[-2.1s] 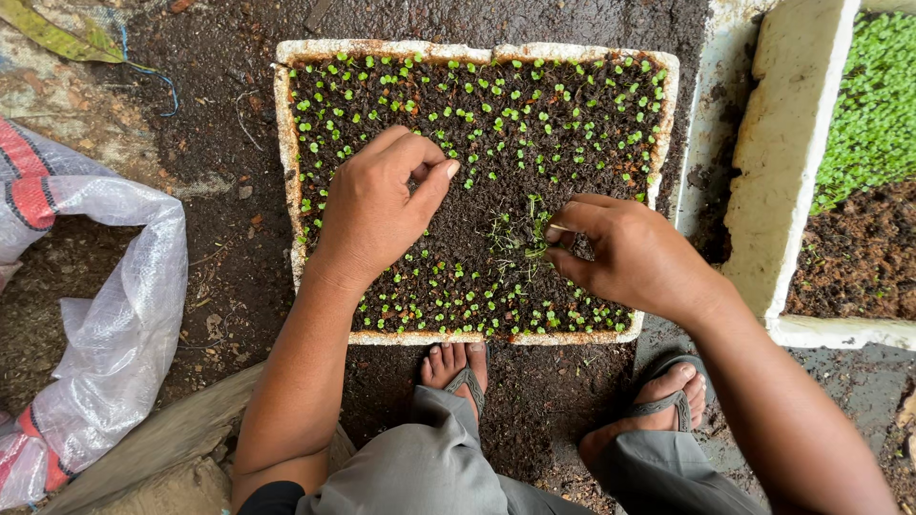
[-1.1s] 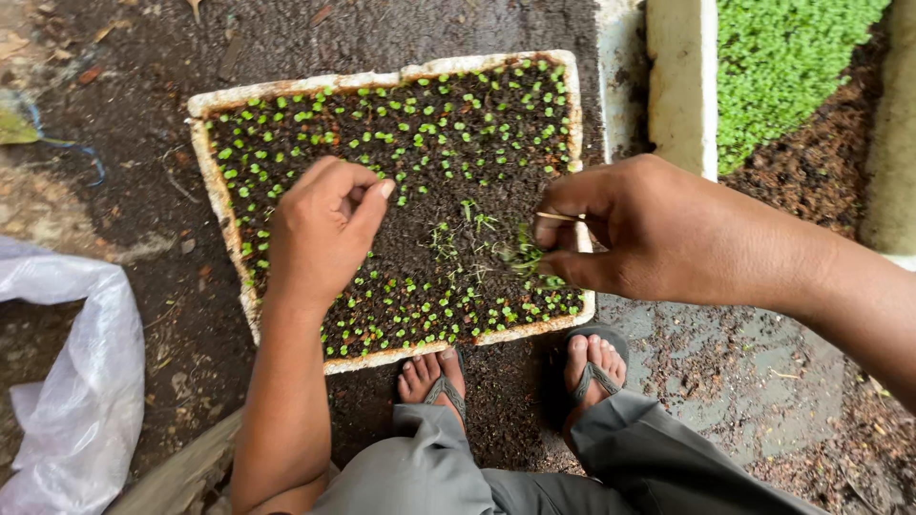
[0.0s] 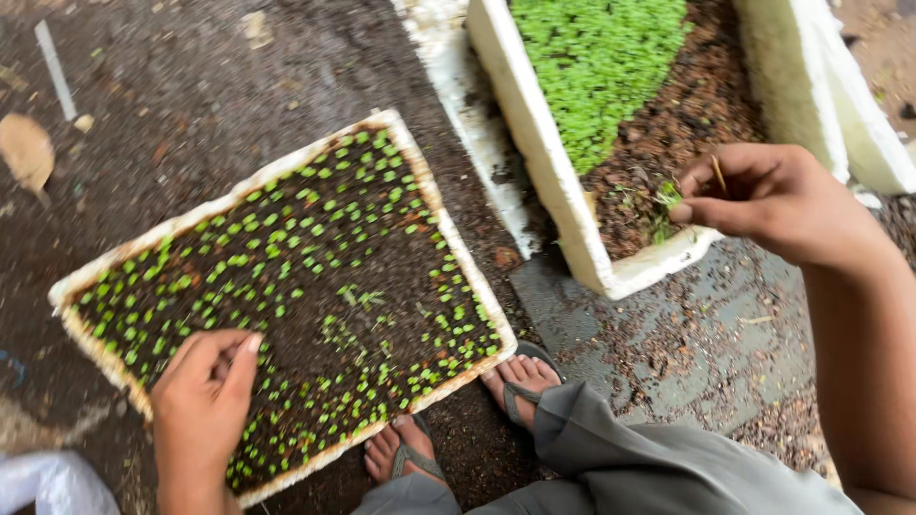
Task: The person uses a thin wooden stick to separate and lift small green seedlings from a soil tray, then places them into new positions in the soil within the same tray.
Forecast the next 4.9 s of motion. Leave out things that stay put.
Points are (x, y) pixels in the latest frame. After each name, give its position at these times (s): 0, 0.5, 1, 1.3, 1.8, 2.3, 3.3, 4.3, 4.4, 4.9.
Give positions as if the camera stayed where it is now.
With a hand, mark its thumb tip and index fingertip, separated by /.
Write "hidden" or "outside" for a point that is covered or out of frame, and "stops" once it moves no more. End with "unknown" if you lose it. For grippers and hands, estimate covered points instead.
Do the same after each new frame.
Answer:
thin wooden stick: (719, 175) (673, 158) hidden hidden hidden hidden hidden (444, 256) stops
clump of uprooted seedlings: (664, 205) (627, 199) (658, 192) stops
deep white foam box of dense seedlings: (651, 100) (651, 100) (672, 69) (686, 71) (685, 72) (681, 72) (617, 114) stops
left hand: (250, 343)/(251, 338) (330, 331)/(321, 324) (538, 196)/(537, 198) (526, 194)/(531, 196) (555, 203)/(558, 200) (543, 213)/(548, 208) (343, 231)/(342, 225) (425, 298)/(409, 287) (421, 297)/(408, 286) (414, 292)/(407, 287)
right hand: (680, 216)/(684, 205) (655, 186)/(653, 177) (594, 230)/(604, 190) (624, 228)/(630, 186) (631, 218)/(636, 179) (609, 225)/(611, 189) (586, 246)/(569, 247) (453, 241)/(442, 241) stops

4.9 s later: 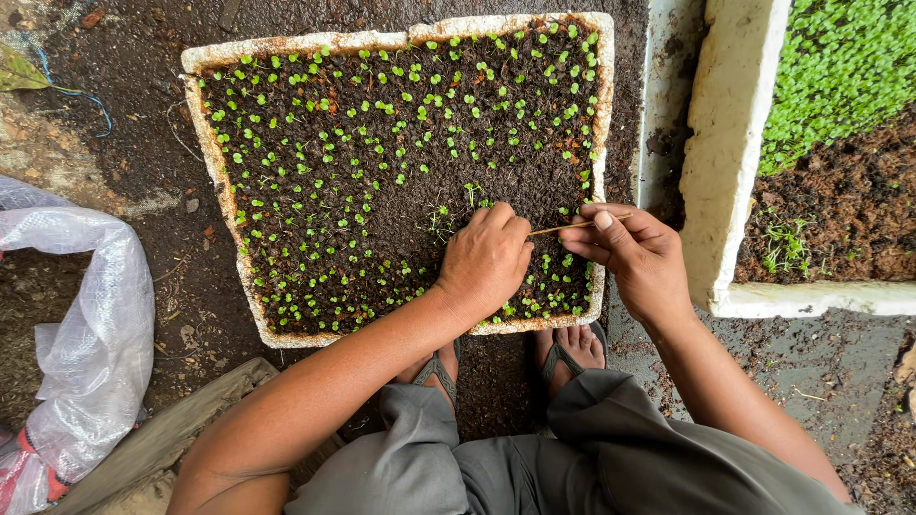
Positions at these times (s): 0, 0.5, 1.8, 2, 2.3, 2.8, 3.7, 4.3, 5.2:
thin wooden stick: (577, 225) hidden hidden hidden (649, 139) (612, 134) (608, 141) (584, 150) (559, 194)
left hand: (526, 244)/(521, 237) (536, 265)/(544, 269) (519, 221)/(531, 225) (515, 164)/(512, 179) (525, 168)/(530, 174) (543, 140)/(544, 150) (545, 137)/(547, 146) (442, 147)/(446, 160) (487, 203)/(490, 198)
right hand: (599, 216)/(582, 211) (640, 218)/(618, 206) (603, 241)/(599, 229) (709, 164)/(671, 151) (670, 141)/(657, 119) (603, 136)/(600, 125) (594, 145)/(587, 136) (589, 148)/(588, 143) (573, 192)/(573, 179)

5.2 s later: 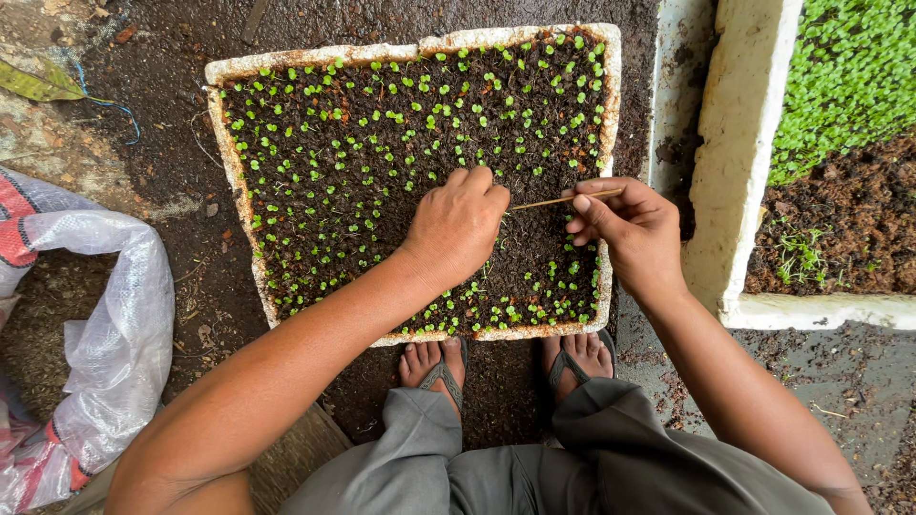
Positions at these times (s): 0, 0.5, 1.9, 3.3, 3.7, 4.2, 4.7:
thin wooden stick: (564, 200) (561, 198) (601, 251) hidden (676, 162) (672, 127) (486, 148)
single small green seedling: hidden hidden (506, 241) (409, 179) (472, 180) (390, 137) (367, 202)
left hand: (492, 209)/(496, 203) (496, 212)/(497, 210) (495, 220)/(507, 225) (399, 177)/(397, 175) (459, 174)/(460, 173) (376, 132)/(373, 133) (357, 199)/(364, 202)
right hand: (577, 199)/(578, 186) (570, 198)/(569, 187) (564, 266)/(557, 256) (903, 181)/(845, 151) (700, 161)/(689, 139) (694, 127)/(685, 116) (493, 148)/(490, 137)

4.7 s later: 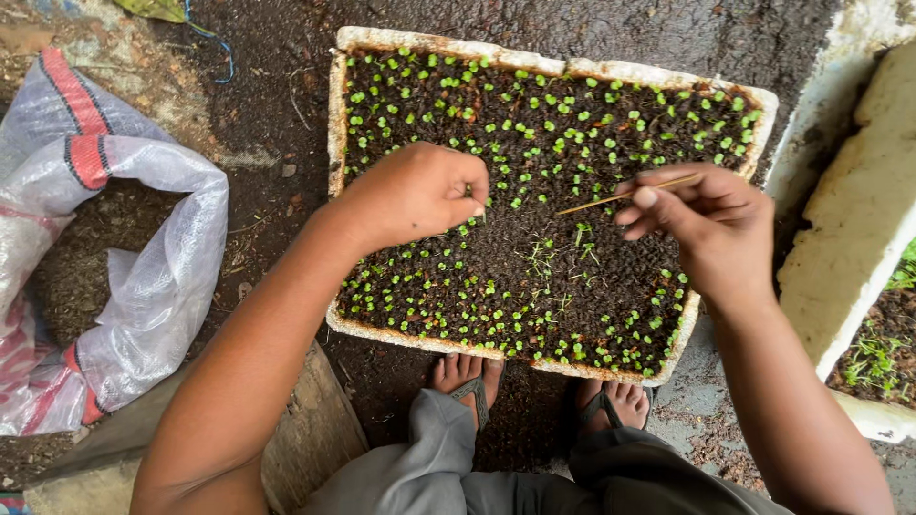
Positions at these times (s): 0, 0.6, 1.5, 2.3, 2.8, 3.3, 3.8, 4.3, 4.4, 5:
thin wooden stick: (630, 195) (651, 192) (580, 201) (589, 207) (667, 254) (672, 259) (720, 266) (662, 292) (654, 290) (765, 237)
single small green seedling: (481, 215) (513, 200) hidden hidden hidden hidden hidden hidden hidden hidden
left hand: (472, 209)/(476, 213) (505, 193)/(505, 197) (526, 191)/(535, 194) (534, 170)/(519, 186) (583, 255)/(584, 262) (593, 262)/(595, 266) (615, 300)/(619, 306) (602, 299)/(603, 301) (602, 299)/(603, 301) (536, 202)/(543, 206)
right hand: (639, 197)/(637, 185) (662, 191)/(664, 188) (590, 205)/(591, 195) (599, 207)/(604, 197) (684, 252)/(690, 243) (683, 258)/(687, 248) (693, 274)/(673, 259) (616, 311)/(617, 299) (611, 308)/(612, 296) (789, 221)/(735, 201)

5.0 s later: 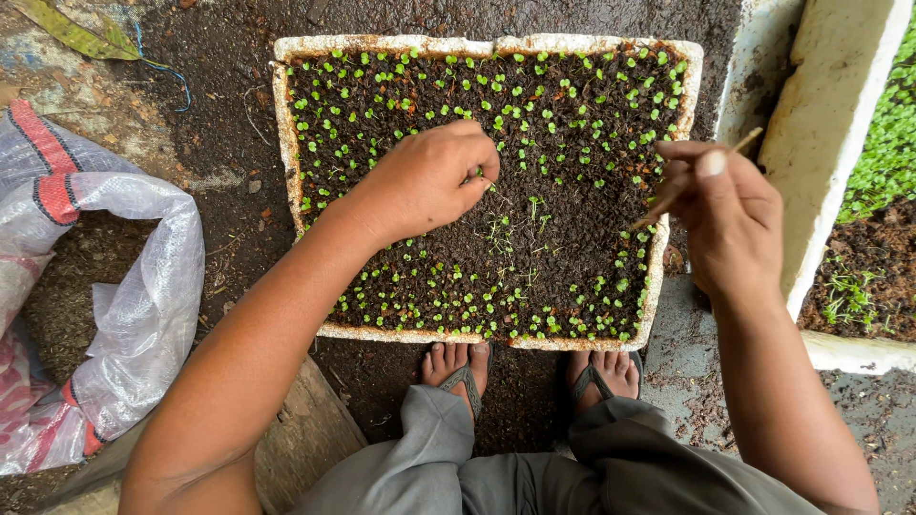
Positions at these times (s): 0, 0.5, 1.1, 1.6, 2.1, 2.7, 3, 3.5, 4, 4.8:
thin wooden stick: (694, 179) (567, 164) (566, 165) (550, 173) (538, 177) (544, 195) (548, 210) (702, 216) (658, 233) (613, 168)
left hand: (479, 179)/(486, 182) (503, 170)/(506, 181) (519, 175)/(512, 179) (509, 172)/(510, 179) (501, 171)/(503, 174) (535, 179)/(545, 183) (592, 187)/(602, 195) (534, 224)/(529, 229) (552, 244)/(556, 250) (534, 223)/(538, 220)
right hand: (710, 158)/(664, 149) (571, 160)/(563, 152) (561, 163)/(556, 154) (550, 175)/(543, 167) (533, 180)/(531, 175) outside (562, 195)/(550, 142) (726, 207)/(697, 195) (681, 222)/(662, 211) (621, 166)/(615, 152)

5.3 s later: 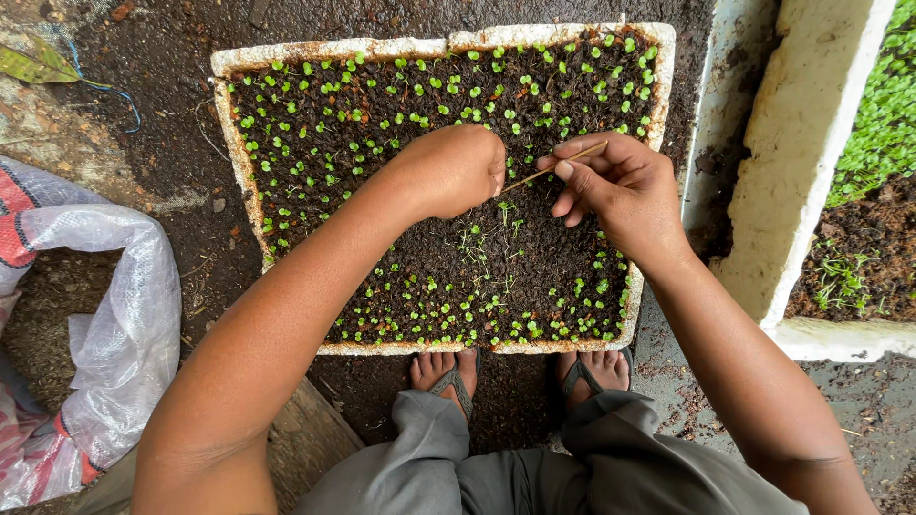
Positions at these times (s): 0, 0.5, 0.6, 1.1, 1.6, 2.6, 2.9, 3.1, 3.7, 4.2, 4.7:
thin wooden stick: (552, 167) (549, 170) (546, 170) (545, 171) (561, 173) (521, 256) (529, 275) (600, 270) (612, 280) (610, 234) (608, 189)
left hand: (493, 184)/(492, 192) (497, 163)/(484, 188) (496, 162)/(485, 186) (488, 161)/(485, 185) (484, 186)/(494, 198) (456, 228)/(465, 235) (452, 225)/(461, 223) (496, 245)/(505, 238) (566, 240)/(568, 238) (538, 189)/(534, 190) (522, 195)/(532, 194)
right hand: (558, 166)/(555, 152) (554, 167)/(551, 155) (551, 167)/(546, 155) (544, 174)/(542, 163) (585, 174)/(586, 161) (528, 258)/(522, 248) (543, 278)/(536, 266) (605, 242)/(581, 230) (581, 259)/(580, 242) (755, 184)/(785, 150) (634, 184)/(614, 165)

